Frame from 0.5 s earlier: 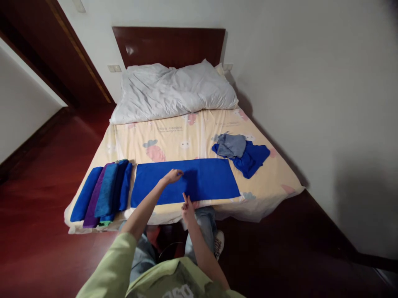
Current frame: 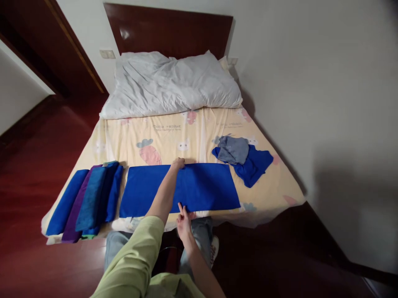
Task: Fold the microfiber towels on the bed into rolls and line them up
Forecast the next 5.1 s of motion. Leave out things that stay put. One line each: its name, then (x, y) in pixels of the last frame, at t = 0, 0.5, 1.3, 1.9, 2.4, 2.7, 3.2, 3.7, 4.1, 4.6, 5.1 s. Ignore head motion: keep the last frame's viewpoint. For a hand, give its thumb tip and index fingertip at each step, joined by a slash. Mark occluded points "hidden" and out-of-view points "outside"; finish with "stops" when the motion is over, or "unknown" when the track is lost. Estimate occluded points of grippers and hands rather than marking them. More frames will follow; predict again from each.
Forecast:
blue microfiber towel: (181, 187) (182, 189) (182, 185) (164, 188) (146, 208) (148, 217) (146, 167) (164, 189) (166, 188) (165, 195) (166, 194)
left hand: (184, 167)/(184, 164) (185, 163)/(185, 162) (177, 153)/(178, 153) (120, 164)/(125, 155) (74, 195)/(85, 182) (84, 195)/(88, 189) (94, 145)/(99, 142) (137, 215)/(138, 209) (140, 217)/(140, 216) (140, 212)/(140, 214) (147, 173)/(146, 173)
right hand: (186, 206)/(178, 205) (187, 209)/(180, 206) (196, 210)/(189, 210) (213, 177)/(210, 178) (202, 180)/(203, 183) (202, 177)/(204, 184) (192, 138)/(193, 144) (190, 204)/(192, 206) (191, 209)/(192, 208) (186, 199)/(188, 200) (182, 167)/(183, 169)

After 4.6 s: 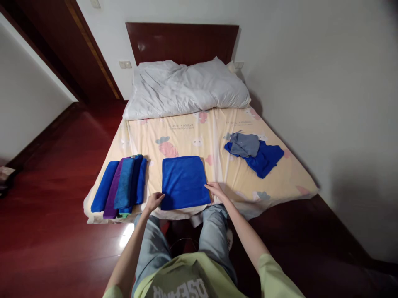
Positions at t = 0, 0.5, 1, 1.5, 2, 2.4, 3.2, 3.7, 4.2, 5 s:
left hand: (165, 194)/(164, 197) (167, 163)/(166, 164) (166, 160)/(167, 160) (166, 160)/(166, 160) (164, 157)/(164, 158) (165, 159)/(165, 158) (167, 155)/(168, 151) (177, 161)/(174, 154) (173, 194)/(174, 184) (167, 201)/(175, 194)
right hand: (204, 185)/(205, 186) (198, 158)/(198, 160) (197, 159)/(195, 158) (196, 158)/(195, 159) (198, 156)/(198, 157) (197, 156)/(197, 156) (197, 152)/(195, 149) (192, 159)/(194, 152) (199, 190)/(194, 180) (206, 197)/(196, 193)

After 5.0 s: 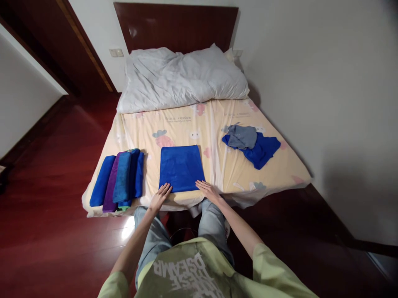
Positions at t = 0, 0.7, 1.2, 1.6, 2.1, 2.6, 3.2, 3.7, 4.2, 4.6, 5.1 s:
left hand: (165, 194)/(173, 187) (160, 200)/(168, 193) (160, 202)/(168, 197) (160, 197)/(165, 193) (161, 188)/(162, 187) (161, 187)/(161, 190) (162, 187)/(161, 188) (162, 187)/(161, 187) (162, 192)/(167, 188) stops
right hand: (204, 189)/(194, 185) (207, 192)/(198, 188) (208, 194)/(200, 192) (208, 191)/(202, 188) (205, 181)/(204, 182) (204, 180)/(208, 186) (204, 180)/(205, 182) (204, 180)/(207, 182) (206, 186)/(200, 183) stops

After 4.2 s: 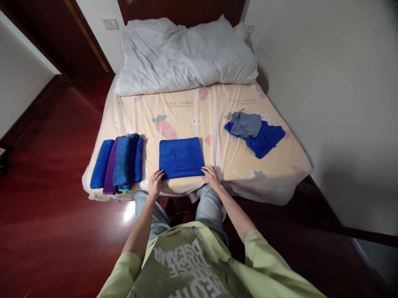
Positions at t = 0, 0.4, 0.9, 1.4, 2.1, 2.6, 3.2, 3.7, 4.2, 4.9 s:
left hand: (161, 177)/(166, 173) (161, 180)/(166, 172) (160, 179)/(166, 171) (157, 185)/(163, 176) (158, 175)/(159, 176) (159, 175)/(159, 176) (159, 175)/(159, 175) (159, 176)/(159, 173) stops

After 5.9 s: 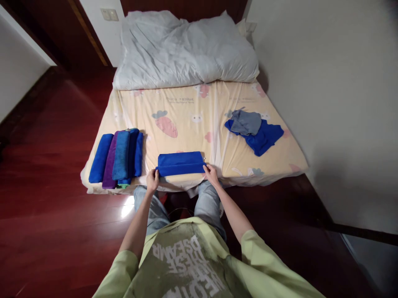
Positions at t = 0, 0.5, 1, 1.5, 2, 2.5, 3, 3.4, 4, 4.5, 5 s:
left hand: (157, 170)/(158, 171) (158, 170)/(158, 170) (159, 170)/(157, 169) (158, 172)/(159, 173) (161, 174)/(162, 170) (160, 173)/(162, 167) (157, 169)/(158, 169) (158, 168)/(159, 170) (159, 168)/(157, 168) (162, 172)/(166, 169) (163, 170)/(167, 165)
right hand: (204, 166)/(205, 170) (204, 166)/(204, 169) (203, 166)/(204, 167) (203, 167)/(203, 168) (203, 171)/(200, 166) (205, 170)/(201, 165) (204, 166)/(204, 169) (204, 165)/(203, 168) (203, 166)/(203, 168) (202, 170)/(196, 167) (196, 169)/(195, 164)

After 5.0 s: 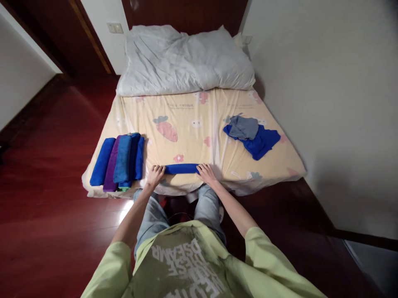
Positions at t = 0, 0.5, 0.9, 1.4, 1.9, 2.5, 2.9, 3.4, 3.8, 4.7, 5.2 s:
blue microfiber towel: (182, 169) (180, 168) (174, 177) (130, 171) (105, 166) (108, 160) stops
left hand: (163, 173)/(168, 168) (160, 173)/(165, 169) (152, 194)/(160, 187) (115, 201)/(114, 193) (98, 190)/(95, 180) (99, 196)/(98, 184) (141, 224)/(148, 215) (179, 186)/(183, 184) (192, 168)/(193, 165) stops
right hand: (196, 172)/(195, 167) (201, 168)/(196, 166) (195, 165)/(190, 165) (142, 145)/(141, 147) (106, 141)/(106, 143) (125, 139)/(112, 138) (189, 176)/(186, 179) (208, 203)/(208, 207) (209, 202)/(206, 203) (245, 135)/(245, 135) (251, 132)/(246, 133)

